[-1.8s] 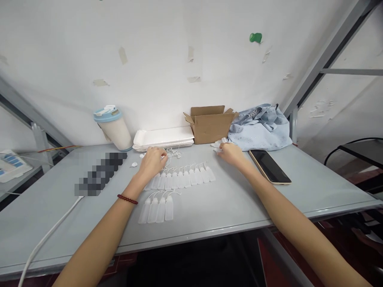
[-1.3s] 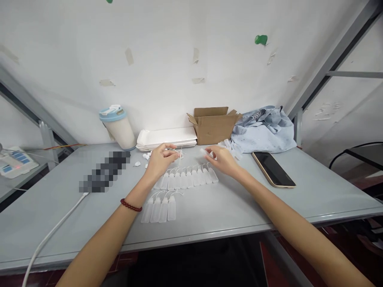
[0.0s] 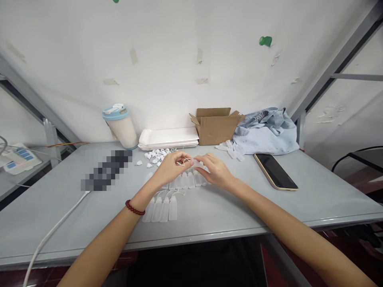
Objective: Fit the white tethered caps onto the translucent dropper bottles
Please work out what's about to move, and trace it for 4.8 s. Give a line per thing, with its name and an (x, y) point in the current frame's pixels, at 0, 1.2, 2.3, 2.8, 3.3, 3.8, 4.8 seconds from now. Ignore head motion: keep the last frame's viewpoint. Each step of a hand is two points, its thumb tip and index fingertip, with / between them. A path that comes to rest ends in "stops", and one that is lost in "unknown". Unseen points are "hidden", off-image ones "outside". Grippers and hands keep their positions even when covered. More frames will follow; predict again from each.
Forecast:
translucent dropper bottle: (197, 163) (197, 161) (195, 167) (196, 173) (186, 214) (181, 210) (181, 211)
white tethered cap: (189, 161) (195, 156) (195, 158) (196, 164) (185, 201) (184, 201) (181, 199)
left hand: (195, 161)/(192, 162) (195, 163)/(194, 156) (199, 172)/(200, 155) (201, 181)/(201, 166) (190, 227)/(190, 208) (184, 221)/(185, 205) (174, 159)/(182, 163)
right hand: (196, 168)/(193, 161) (197, 161)/(194, 157) (196, 162)/(194, 159) (197, 169)/(194, 169) (199, 210)/(195, 213) (207, 167)/(204, 170) (232, 152)/(226, 148)

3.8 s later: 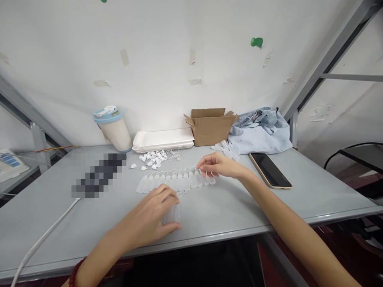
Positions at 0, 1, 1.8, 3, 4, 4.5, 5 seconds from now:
translucent dropper bottle: hidden hidden hidden (199, 154) (194, 158) (191, 160) (191, 162)
white tethered cap: hidden hidden hidden (185, 149) (189, 154) (185, 158) (185, 160)
left hand: (179, 224)/(180, 208) (169, 161)/(177, 164) (167, 164)/(179, 164) (179, 159)/(188, 150) (184, 160)/(190, 157) (186, 160)/(183, 153) (187, 161)/(185, 165)
right hand: (202, 169)/(199, 172) (228, 152)/(221, 149) (216, 154)/(213, 153) (195, 159)/(194, 152) (194, 162)/(189, 151) (192, 167)/(184, 156) (191, 168)/(185, 158)

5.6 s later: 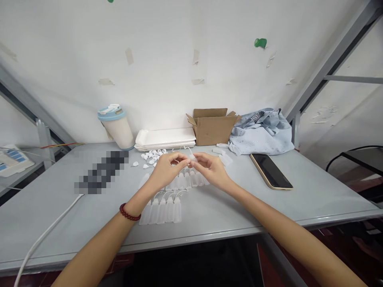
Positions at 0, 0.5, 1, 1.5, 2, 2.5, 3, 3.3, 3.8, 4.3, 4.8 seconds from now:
translucent dropper bottle: (194, 161) (195, 164) (196, 166) (189, 194) (187, 211) stops
white tethered cap: (191, 157) (193, 156) (195, 157) (188, 185) (186, 199) hidden hidden hidden (184, 198) stops
left hand: (190, 160)/(189, 165) (197, 172)/(197, 155) (197, 171)/(198, 160) (190, 203)/(192, 187) (186, 220)/(189, 203) (184, 222)/(190, 205) (184, 218)/(189, 203) (185, 216)/(188, 203) (170, 159)/(177, 161) (167, 168)/(180, 166) (169, 167)/(180, 154)
right hand: (191, 163)/(189, 157) (194, 157)/(188, 158) (193, 159)/(191, 159) (187, 188)/(195, 194) (191, 207)/(196, 210) (195, 214)/(197, 214) (194, 214)/(191, 212) (195, 213)/(190, 211) (216, 150)/(213, 151) (221, 153)/(214, 153) (216, 153)/(212, 154)

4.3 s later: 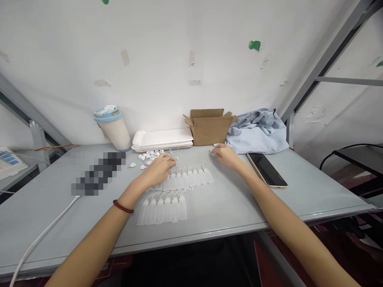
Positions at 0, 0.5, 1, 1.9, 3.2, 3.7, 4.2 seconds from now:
translucent dropper bottle: (212, 150) (211, 150) (204, 149) (190, 163) (190, 164) (193, 163) (190, 168)
white tethered cap: hidden hidden (175, 155) (184, 161) (188, 162) stops
left hand: (164, 168)/(177, 166) (167, 168)/(178, 154) (173, 157)/(177, 154) (184, 165)/(184, 160) (184, 169)/(192, 166) (187, 173)/(196, 167) (193, 175)/(194, 161)
right hand: (218, 153)/(211, 153) (213, 153)/(209, 154) (204, 153)/(203, 153) (188, 166)/(194, 161) (188, 167)/(186, 158) (189, 163)/(189, 157) (189, 161)/(185, 162)

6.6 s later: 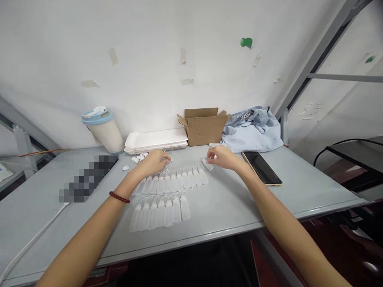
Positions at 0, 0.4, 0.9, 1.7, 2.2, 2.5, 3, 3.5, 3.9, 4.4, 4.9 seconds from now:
translucent dropper bottle: (207, 164) (205, 163) (192, 158) (186, 163) (185, 164) (186, 166) (187, 164) (188, 170) (197, 203) (192, 210) (192, 206)
white tethered cap: hidden (168, 161) (172, 154) (179, 160) (178, 162) (180, 164) (184, 158) (187, 161) (196, 192) (193, 194) (190, 196)
left hand: (166, 160)/(171, 163) (163, 164)/(170, 166) (165, 161)/(177, 158) (178, 163)/(181, 163) (183, 163)/(182, 165) (183, 162)/(180, 168) (182, 163)/(182, 163) (191, 175)/(192, 161) (200, 214)/(202, 195) (197, 223)/(193, 206) (194, 211)/(191, 194)
right hand: (207, 161)/(209, 160) (207, 165)/(207, 162) (194, 163)/(193, 159) (187, 168)/(183, 160) (186, 169)/(182, 161) (185, 170)/(182, 164) (184, 163)/(185, 159) (184, 162)/(186, 166) (198, 196)/(205, 200) (200, 206)/(198, 211) (200, 187)/(199, 192)

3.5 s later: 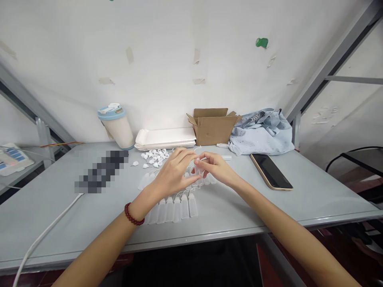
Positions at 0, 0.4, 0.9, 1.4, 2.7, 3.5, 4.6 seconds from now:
translucent dropper bottle: (198, 168) (206, 202) (201, 208) (201, 205) stops
white tethered cap: (197, 159) (204, 190) (201, 192) (198, 194) stops
translucent dropper bottle: (226, 158) (226, 158) (226, 158) (226, 158) (205, 155) (193, 161) (192, 164)
white tethered cap: hidden hidden hidden hidden (176, 154) (183, 162) (185, 161)
left hand: (201, 173)/(202, 160) (209, 212)/(211, 194) (205, 221)/(201, 204) (203, 209)/(199, 193) (177, 159)/(178, 156) (186, 160)/(184, 157) (188, 163)/(185, 161)
right hand: (194, 161)/(195, 164) (207, 195)/(214, 199) (208, 205)/(207, 209) (209, 186)/(208, 191) (209, 160)/(203, 155) (198, 162)/(193, 159) (193, 166)/(191, 162)

